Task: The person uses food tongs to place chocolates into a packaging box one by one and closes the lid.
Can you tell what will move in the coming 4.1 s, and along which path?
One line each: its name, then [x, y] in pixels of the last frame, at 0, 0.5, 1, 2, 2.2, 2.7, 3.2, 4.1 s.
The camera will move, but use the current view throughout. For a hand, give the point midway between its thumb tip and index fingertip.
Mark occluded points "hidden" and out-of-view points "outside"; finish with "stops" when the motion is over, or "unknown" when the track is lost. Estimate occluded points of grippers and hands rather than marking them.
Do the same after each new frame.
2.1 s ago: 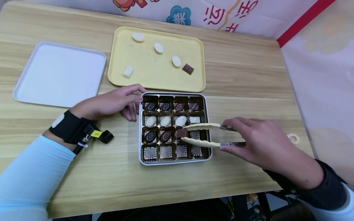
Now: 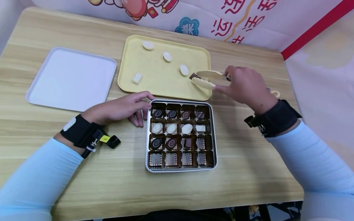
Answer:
yellow food tongs: [228, 84] [237, 86] [258, 140] [249, 137] [259, 133] [231, 92] [216, 82] [217, 89]
brown ridged rectangular chocolate: [195, 77] [196, 76] [206, 140] [204, 143] stops
white oval chocolate: [184, 70] [184, 70] [184, 70] [184, 70] [184, 70] [184, 70] [184, 70] [188, 78]
right hand: [217, 85] [226, 86] [240, 143] [230, 143] [236, 140] [212, 91] [205, 80] [213, 89]

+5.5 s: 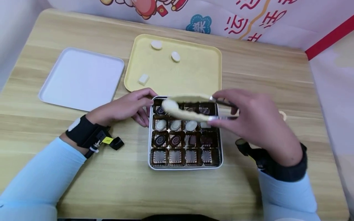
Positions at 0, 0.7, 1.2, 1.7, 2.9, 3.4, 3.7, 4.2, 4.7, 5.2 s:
yellow food tongs: [221, 112] [195, 135] [183, 127] [186, 128] [209, 67] [220, 81] [219, 80] [218, 85] [230, 89] [226, 88]
white oval chocolate: [169, 106] [158, 156] stops
white oval chocolate: [175, 56] [175, 56] [175, 56] [175, 56] [177, 57] [184, 72] [184, 73] [184, 73] [195, 80] [193, 74]
right hand: [208, 110] [181, 143] [175, 135] [177, 135] [198, 67] [213, 80] [210, 78] [207, 84] [220, 87] [216, 86]

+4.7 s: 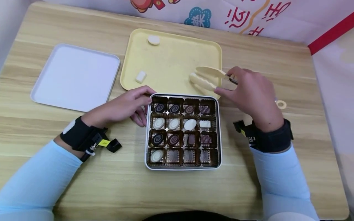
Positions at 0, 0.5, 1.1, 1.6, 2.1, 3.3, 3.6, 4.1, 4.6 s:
yellow food tongs: [230, 87] [226, 86] [225, 87] [221, 110] [223, 163] [222, 98] [202, 53] [184, 39] [198, 65]
white oval chocolate: [193, 77] [191, 71] [190, 74] [175, 93] [174, 153] [175, 156] stops
white oval chocolate: [154, 40] [154, 40] [154, 40] [154, 40] [154, 40] [154, 40] [154, 40] [152, 39] [162, 66]
right hand: [219, 85] [215, 84] [213, 84] [209, 108] [207, 162] [207, 97] [188, 55] [170, 41] [187, 65]

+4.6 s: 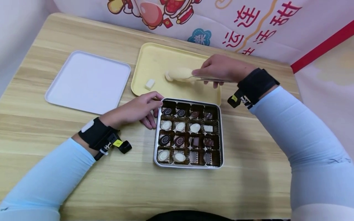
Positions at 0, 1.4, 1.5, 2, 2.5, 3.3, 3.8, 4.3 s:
yellow food tongs: [202, 76] [221, 88] [228, 98] [246, 146] [248, 151] [228, 94] [183, 69] [187, 71]
white oval chocolate: [169, 76] [181, 80] [184, 88] [196, 143] [197, 155] stops
right hand: [193, 76] [206, 88] [212, 96] [231, 146] [231, 153] [213, 95] [172, 74] [173, 77]

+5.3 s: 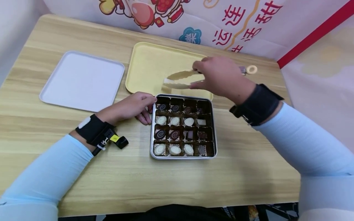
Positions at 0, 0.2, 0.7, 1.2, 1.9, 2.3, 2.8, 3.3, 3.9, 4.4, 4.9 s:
yellow food tongs: [205, 77] [229, 88] [270, 139] [263, 149] [260, 143] [251, 117] [230, 89] [229, 92] [253, 94] stops
white square box lid: [83, 82] [83, 82] [83, 82] [83, 82] [83, 82] [83, 82] [83, 82] [83, 82] [83, 82] [81, 84] [88, 45]
white rectangular chocolate: [168, 82] [185, 88] [211, 135] [205, 147] [204, 151] stops
left hand: [152, 105] [152, 105] [154, 105] [154, 104] [154, 104] [154, 104] [154, 106] [154, 106] [115, 96] [107, 100] [91, 66]
right hand: [190, 81] [211, 90] [245, 139] [237, 150] [231, 148] [225, 113] [215, 77] [214, 81] [216, 94] [215, 98] [213, 84]

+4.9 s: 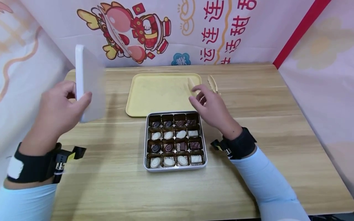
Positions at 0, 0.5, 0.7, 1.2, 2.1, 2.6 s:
white square box lid: [90, 83] [168, 111] [170, 121] [174, 135] [172, 136] [171, 137]
left hand: [86, 98] [142, 110] [149, 123] [146, 143] [146, 148] [149, 156]
right hand: [188, 96] [191, 83] [187, 93] [187, 111] [183, 117] [184, 120]

